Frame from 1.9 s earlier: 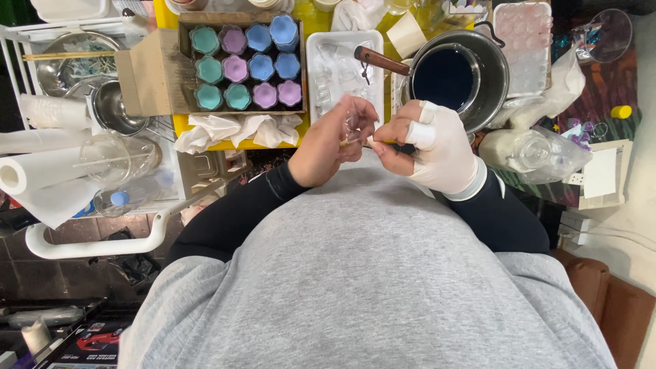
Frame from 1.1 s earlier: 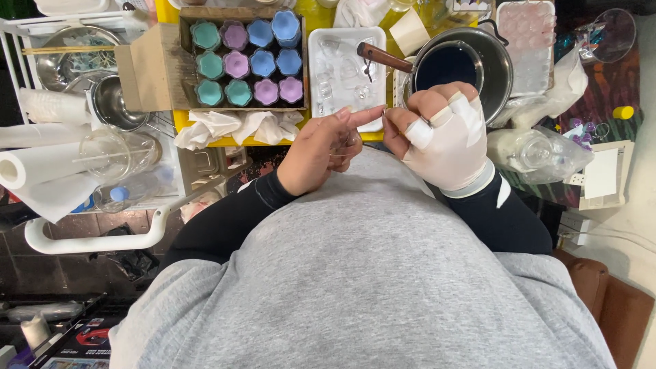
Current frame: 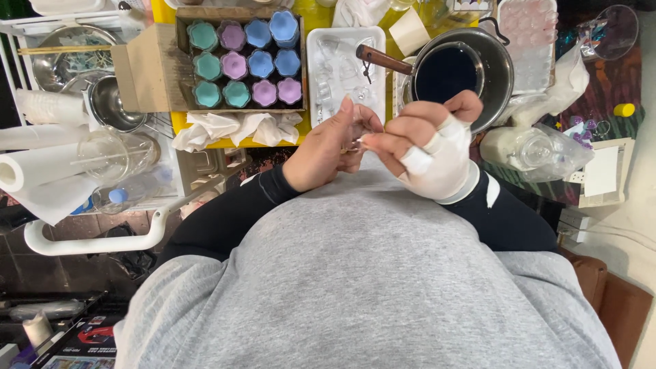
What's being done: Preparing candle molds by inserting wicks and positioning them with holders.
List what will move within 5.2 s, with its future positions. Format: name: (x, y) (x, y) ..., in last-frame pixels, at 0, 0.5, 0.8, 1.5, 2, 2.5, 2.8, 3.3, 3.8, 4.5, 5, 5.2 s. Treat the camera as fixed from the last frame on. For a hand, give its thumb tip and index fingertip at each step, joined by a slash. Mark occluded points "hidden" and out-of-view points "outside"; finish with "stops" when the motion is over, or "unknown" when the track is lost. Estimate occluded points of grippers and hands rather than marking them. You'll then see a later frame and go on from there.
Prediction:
clear plastic tealight cup: (355, 134) (359, 130) (360, 130) (360, 130) (361, 128) (359, 127) (356, 127) (333, 114) (304, 114) (275, 124) (300, 123) (323, 126)
small yellowish adhesive sticker strip: hidden hidden hidden hidden hidden hidden hidden (335, 140) (312, 141) hidden hidden hidden
left hand: (343, 98)/(378, 130) (348, 104)/(377, 139) (351, 106)/(378, 139) (349, 103)/(376, 136) (351, 107)/(377, 134) (348, 108)/(372, 130) (346, 107)/(369, 130) (311, 92)/(349, 107) (286, 95)/(317, 107) (263, 105)/(283, 119) (284, 100)/(314, 118) (309, 97)/(336, 122)
right hand: (376, 136)/(375, 134) (378, 142)/(365, 131) (381, 141)/(366, 132) (372, 150)/(372, 141) (370, 141)/(369, 135) (365, 139)/(368, 133) (364, 139)/(366, 131) (350, 156)/(353, 145) (345, 135)/(349, 127) (332, 114)/(332, 107) (341, 123)/(346, 117) (352, 137)/(357, 130)

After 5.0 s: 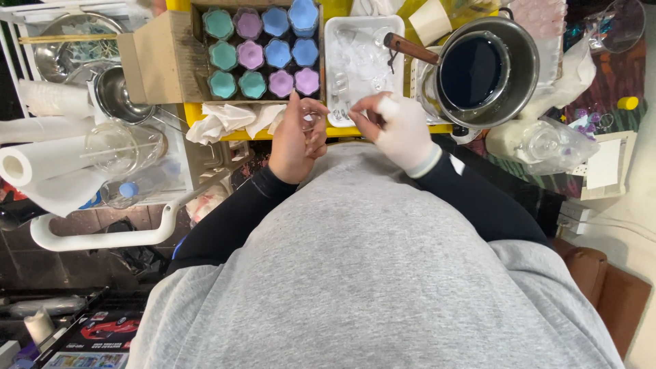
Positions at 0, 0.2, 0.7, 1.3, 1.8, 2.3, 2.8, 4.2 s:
clear plastic tealight cup: (310, 117) (334, 120) (355, 121) (357, 120) (357, 117) (357, 117) (357, 118) (351, 118)
short wick with metal tab: (346, 113) (353, 121) (357, 122) (357, 120) (357, 118) (357, 119) (357, 119) (348, 117)
left hand: (293, 93)/(324, 111) (320, 89)/(348, 115) (345, 95)/(369, 114) (345, 97)/(370, 111) (345, 96)/(370, 110) (345, 98)/(368, 112) (343, 99)/(368, 111) (325, 92)/(364, 109)
right hand: (353, 116)/(357, 110) (365, 131)/(371, 124) (366, 137)/(372, 133) (364, 140)/(364, 125) (363, 139)/(363, 125) (363, 139)/(363, 124) (362, 135)/(365, 122) (354, 151)/(378, 116)

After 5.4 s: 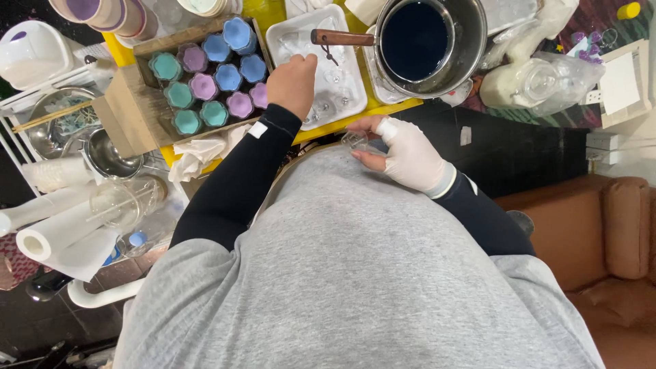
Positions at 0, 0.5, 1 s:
clear plastic tealight cup: (356, 140) (328, 113) hidden
clear plastic tealight cup: hidden (295, 92) (276, 118)
left hand: (309, 73)/(309, 71) (293, 85)/(288, 83) (278, 134)/(274, 130)
right hand: (354, 158)/(351, 130) (325, 123)/(322, 108) (322, 99)/(315, 89)

